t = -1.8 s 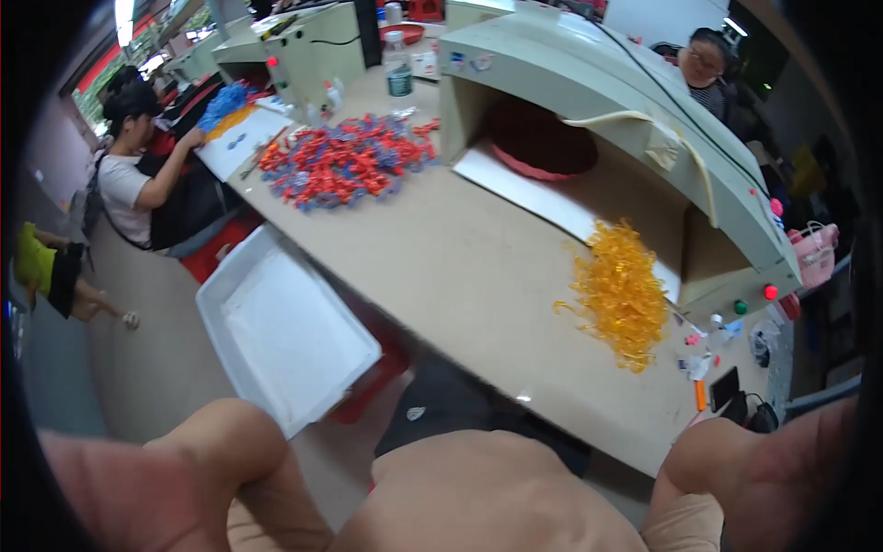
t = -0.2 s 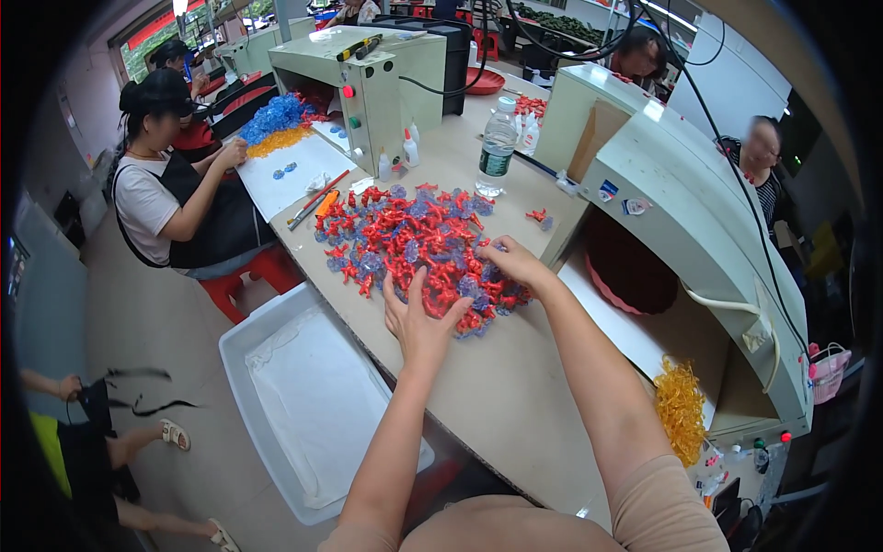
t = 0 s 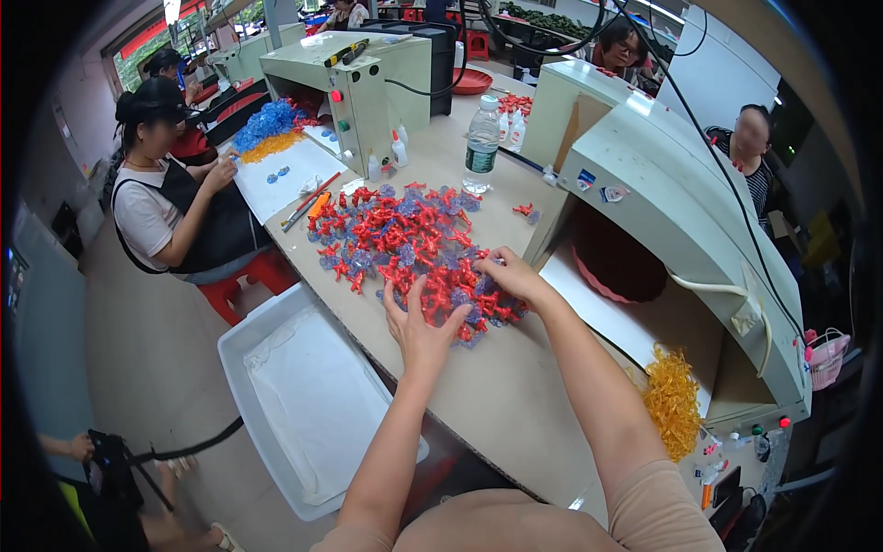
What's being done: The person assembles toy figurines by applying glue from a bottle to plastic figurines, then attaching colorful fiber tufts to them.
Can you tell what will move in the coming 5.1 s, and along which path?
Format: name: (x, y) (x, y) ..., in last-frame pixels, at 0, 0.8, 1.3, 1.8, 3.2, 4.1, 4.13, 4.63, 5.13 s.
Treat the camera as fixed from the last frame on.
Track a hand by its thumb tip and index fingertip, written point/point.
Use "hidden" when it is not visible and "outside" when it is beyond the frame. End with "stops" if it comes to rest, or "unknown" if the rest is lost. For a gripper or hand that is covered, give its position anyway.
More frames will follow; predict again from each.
bunch of red and blue figurines: (461, 294) (575, 361) (572, 361) (582, 364) stops
white glue bottle: (706, 473) (706, 473) (706, 473) (701, 471) (643, 497) (693, 497) (694, 497) (682, 500) (675, 498)
red figurine with blue base: hidden hidden hidden hidden (599, 449) (600, 463) (602, 463) (624, 481) (619, 490)
curly yellow plastic strand: hidden hidden hidden hidden hidden (670, 477) (672, 477) (649, 484) (638, 494)
left hand: (469, 310)/(424, 277) (593, 384)/(571, 333) (560, 429)/(568, 376) (584, 437)/(592, 389) (597, 468)/(598, 432) (601, 469)/(605, 445) (603, 470)/(607, 446) (632, 488)/(637, 469) (623, 505)/(627, 493)
right hand: (477, 264)/(488, 264) (603, 346)/(606, 331) (656, 480)/(653, 469) (692, 473)/(704, 469) (625, 502)/(640, 490) (677, 483)/(680, 478) (678, 484)/(681, 478) (665, 490)/(664, 488) (655, 489)/(652, 488)

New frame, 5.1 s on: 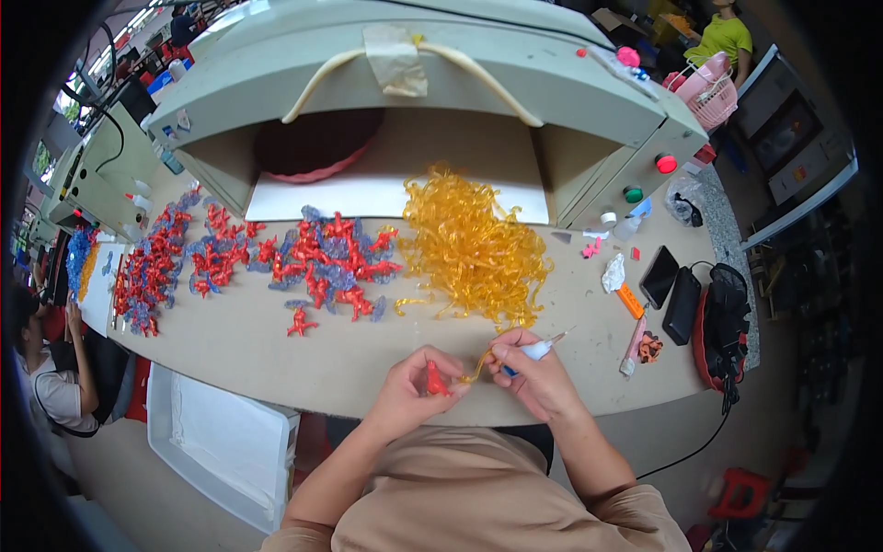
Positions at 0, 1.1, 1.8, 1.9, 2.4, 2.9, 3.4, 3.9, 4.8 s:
white glue bottle: (534, 352) (546, 363) (510, 364) (508, 365) (499, 369) (494, 369) (494, 366) (488, 363) (479, 368)
red figurine with blue base: (436, 379) (419, 362) (443, 357) (443, 355) (452, 355) (453, 350) (450, 348) (450, 351) (446, 344)
curly yellow plastic strand: (477, 368) (503, 349) (465, 348) (465, 351) (459, 363) (454, 360) (451, 358) (446, 364) (443, 356)
left hand: (460, 392)/(449, 378) (433, 367)/(426, 346) (438, 369)/(443, 349) (440, 369)/(446, 349) (444, 371)/(451, 353) (445, 368)/(454, 351) (442, 364)/(455, 352) (442, 367)/(456, 356) (442, 359)/(453, 346)
right hand: (499, 351)/(497, 351) (512, 356)/(509, 346) (480, 364)/(478, 353) (479, 365)/(476, 355) (475, 366)/(474, 356) (472, 366)/(472, 355) (473, 362)/(470, 350) (472, 362)/(468, 348) (469, 355)/(466, 346)

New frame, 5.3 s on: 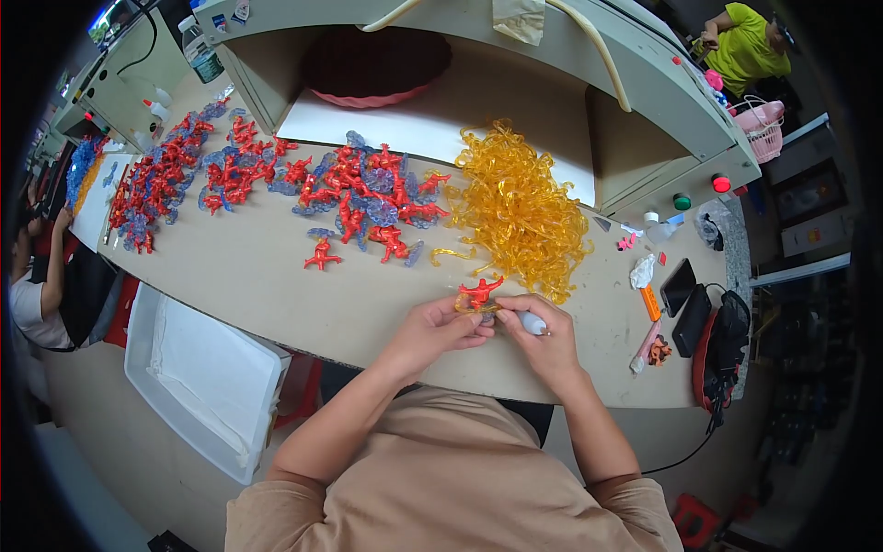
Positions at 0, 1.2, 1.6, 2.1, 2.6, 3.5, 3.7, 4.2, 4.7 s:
white glue bottle: (531, 323) (523, 327) (522, 328) (523, 330) (521, 339) (544, 323) (545, 320) (528, 327) (523, 329)
red figurine with blue base: (480, 295) (476, 294) (476, 297) (476, 293) (477, 298) (462, 300) stops
left hand: (476, 315)/(488, 304) (471, 317)/(484, 306) (471, 318)/(484, 307) (454, 312)/(473, 315) (457, 315)/(477, 319) (452, 308)/(463, 318) stops
right hand: (502, 316)/(502, 303) (495, 316)/(494, 302) (494, 317)/(493, 303) (492, 327)/(491, 296) (490, 332)/(494, 302) (544, 327)/(536, 316) (545, 327)/(543, 314) (516, 331)/(531, 319) (507, 334)/(525, 321)

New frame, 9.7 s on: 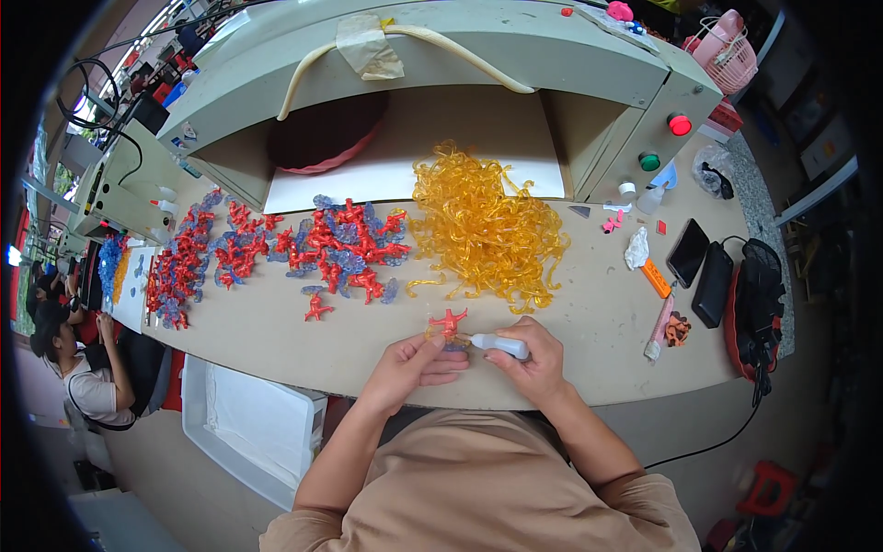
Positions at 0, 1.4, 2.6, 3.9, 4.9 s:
white glue bottle: (501, 345) (612, 293) stops
red figurine with blue base: (450, 326) (411, 313) stops
curly yellow plastic strand: (448, 338) (412, 325) stops
orange lighter: (655, 277) (657, 269) (666, 291) (665, 292) (644, 279)
left hand: (438, 336)/(456, 343) (401, 332)/(418, 329) stops
right hand: (486, 354)/(501, 337) (646, 291)/(656, 277) (660, 277)/(669, 277) (658, 278)/(668, 276) (647, 286)/(656, 274)

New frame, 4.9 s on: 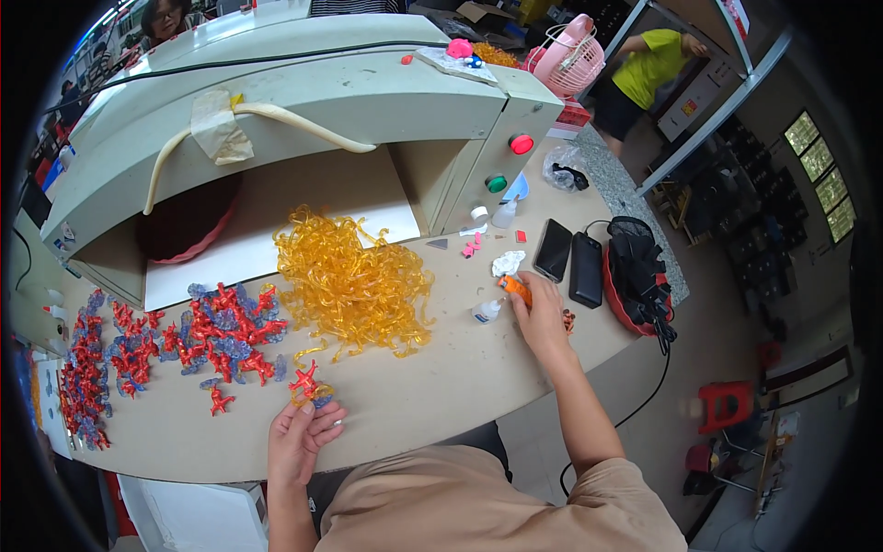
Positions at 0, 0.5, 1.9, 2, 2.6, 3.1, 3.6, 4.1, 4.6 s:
white glue bottle: (487, 312) (479, 336) (425, 419) (415, 377) (397, 380) (391, 383) stops
red figurine with blue base: (308, 382) (310, 381) (326, 382) (331, 382) (340, 383) stops
curly yellow plastic strand: (313, 393) (314, 395) (331, 393) (334, 393) (343, 395) stops
left hand: (305, 404)/(319, 396) (308, 403)/(320, 395) (324, 398)/(340, 394) (327, 398)/(343, 396) (335, 398)/(350, 398) stops
right hand: (521, 293)/(526, 280) (477, 351)/(478, 331) (438, 410)/(416, 413) (423, 372)/(411, 373) (389, 386)/(395, 371) (384, 391)/(389, 374) stops

